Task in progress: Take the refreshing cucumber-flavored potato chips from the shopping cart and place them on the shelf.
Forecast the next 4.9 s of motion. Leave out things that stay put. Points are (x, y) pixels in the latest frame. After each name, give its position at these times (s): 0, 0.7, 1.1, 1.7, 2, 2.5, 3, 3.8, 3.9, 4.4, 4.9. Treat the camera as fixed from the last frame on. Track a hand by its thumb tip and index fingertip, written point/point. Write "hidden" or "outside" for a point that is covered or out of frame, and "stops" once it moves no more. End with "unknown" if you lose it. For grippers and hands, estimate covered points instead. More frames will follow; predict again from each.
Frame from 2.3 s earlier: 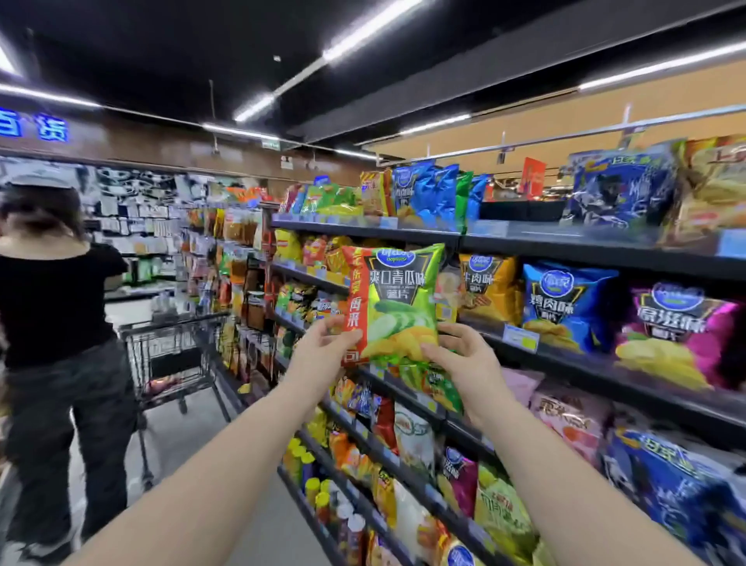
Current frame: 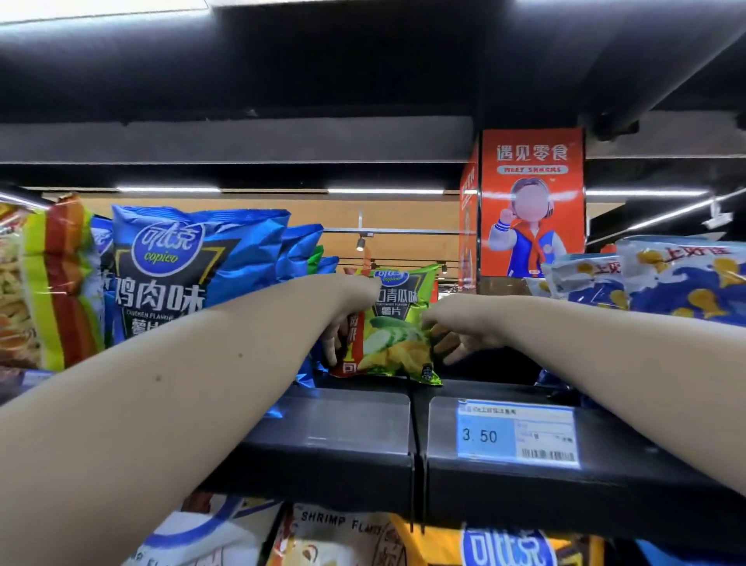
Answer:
green cucumber chip bag with red stripe: (390, 323) (384, 326) (378, 325) (350, 319) (366, 331) (366, 331) (366, 331) hidden hidden hidden hidden
left hand: (383, 293)/(354, 322) (352, 328)/(341, 337) (348, 354)/(335, 375) (346, 355)/(342, 368) (348, 356)/(347, 358) (386, 335)/(387, 306) outside unknown
right hand: (419, 325)/(423, 330) (423, 352)/(379, 328) (437, 349)/(377, 336) (409, 327)/(367, 329) (408, 325)/(372, 306) (464, 338)/(434, 281) outside unknown

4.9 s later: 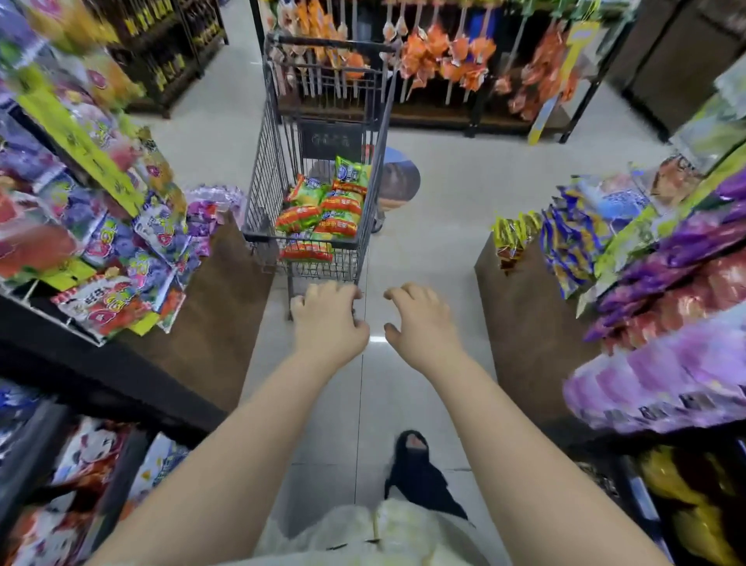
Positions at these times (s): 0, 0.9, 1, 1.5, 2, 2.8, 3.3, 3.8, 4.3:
green cucumber chip bag with red stripe: (303, 204) (303, 204) (303, 204) (303, 204) (296, 213) (295, 182) (282, 234) (329, 415) outside
left hand: (357, 317)/(356, 292) (302, 158)/(292, 153) (294, 154)/(285, 150) (298, 187)/(290, 192) (308, 201)/(301, 224) (307, 182)/(293, 202) (306, 241)/(292, 260) (378, 413)/(365, 443) outside
right hand: (388, 322)/(389, 295) (324, 158)/(318, 146) (317, 154)/(312, 142) (306, 176)/(301, 175) (307, 199)/(305, 204) (309, 169)/(304, 177) (304, 221)/(287, 215) (337, 368)/(308, 377) outside

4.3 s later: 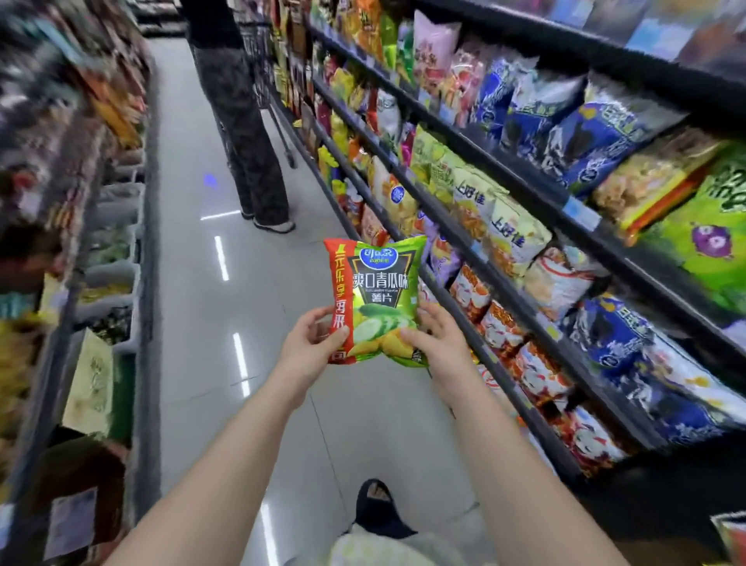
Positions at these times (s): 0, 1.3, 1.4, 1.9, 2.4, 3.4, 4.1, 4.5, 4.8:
green cucumber chip bag with red stripe: (375, 300) outside outside outside outside outside outside hidden hidden
left hand: (346, 331)/(338, 310) outside outside outside outside outside outside outside outside
right hand: (395, 332)/(414, 304) outside outside outside outside outside outside outside outside

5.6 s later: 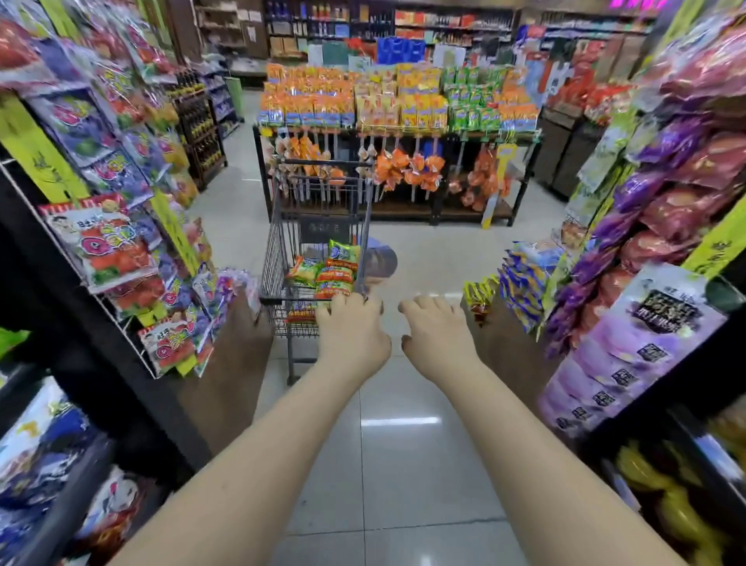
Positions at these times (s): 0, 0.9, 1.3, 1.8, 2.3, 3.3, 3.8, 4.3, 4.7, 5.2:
green cucumber chip bag with red stripe: (303, 319) (303, 319) (303, 319) (303, 319) (310, 316) (273, 278) (255, 313) (246, 486) outside hidden
left hand: (378, 328)/(376, 304) (354, 259)/(349, 255) (314, 231)/(308, 229) (309, 270)/(300, 273) (322, 293)/(309, 315) (292, 262)/(281, 271) (292, 290)/(280, 304) (337, 432)/(319, 485) unknown
right hand: (406, 332)/(403, 304) (377, 255)/(371, 247) (331, 231)/(327, 226) (317, 259)/(309, 262) (319, 291)/(313, 295) (290, 249)/(279, 250) (285, 274)/(261, 273) (295, 380)/(252, 381) outside unknown

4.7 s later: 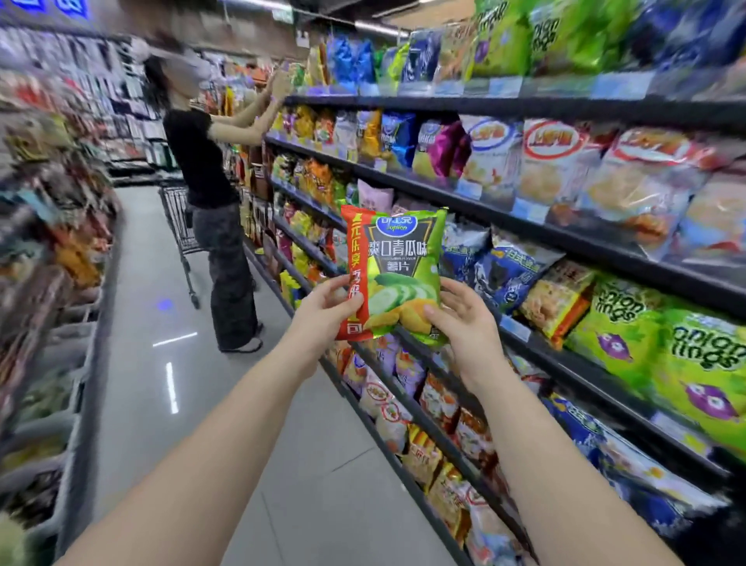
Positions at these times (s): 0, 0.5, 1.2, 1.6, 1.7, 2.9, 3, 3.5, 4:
green cucumber chip bag with red stripe: (393, 274) (354, 158) (319, 89) (342, 59) (349, 50) (362, 67) (363, 68) (357, 67) (353, 69)
left hand: (360, 294)/(353, 277) (329, 169)/(326, 156) (302, 95)/(304, 88) (330, 73)/(331, 62) (337, 64)/(338, 51) (353, 80)/(358, 85) (353, 79)/(358, 85) (354, 80)/(357, 83) (367, 68)/(371, 60)
right hand: (421, 312)/(434, 284) (371, 180)/(380, 163) (325, 102)/(336, 91) (350, 76)/(361, 51) (358, 66)/(368, 39) (369, 79)/(380, 71) (365, 79)/(385, 68) (359, 74)/(383, 66) (371, 74)/(377, 58)

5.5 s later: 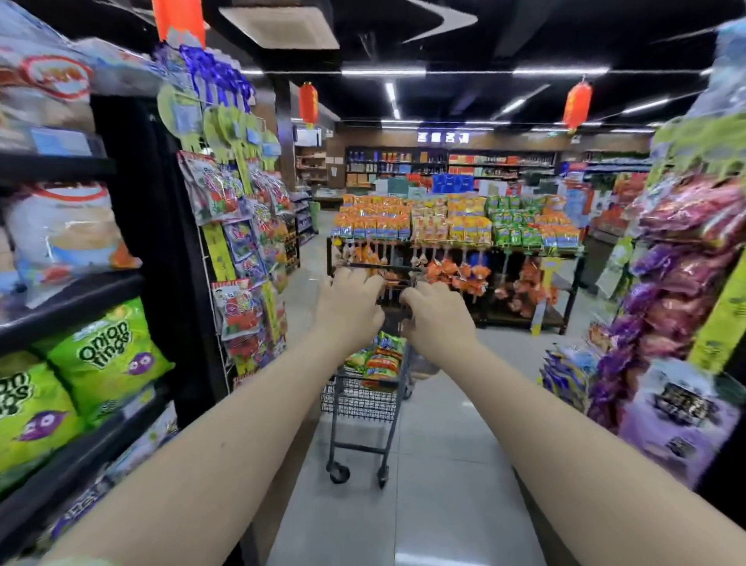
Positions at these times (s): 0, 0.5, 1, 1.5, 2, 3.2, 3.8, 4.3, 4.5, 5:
green cucumber chip bag with red stripe: (381, 368) (381, 368) (381, 368) (381, 368) (381, 368) (370, 367) (333, 329) (341, 387) (342, 420) (193, 522)
left hand: (377, 299)/(373, 288) (385, 314)/(386, 306) (389, 310)/(388, 305) (369, 320)/(369, 317) (361, 341)/(358, 341) (372, 364)/(367, 375) (337, 336)/(329, 344) (357, 404)/(350, 407) (366, 442)/(360, 443) outside
right hand: (404, 313)/(405, 298) (407, 317)/(407, 312) (408, 311)/(406, 304) (387, 317)/(386, 313) (381, 337)/(379, 336) (376, 359)/(371, 361) (344, 325)/(333, 323) (349, 381)/(328, 379) (346, 416)/(325, 413) (204, 500)/(164, 494)

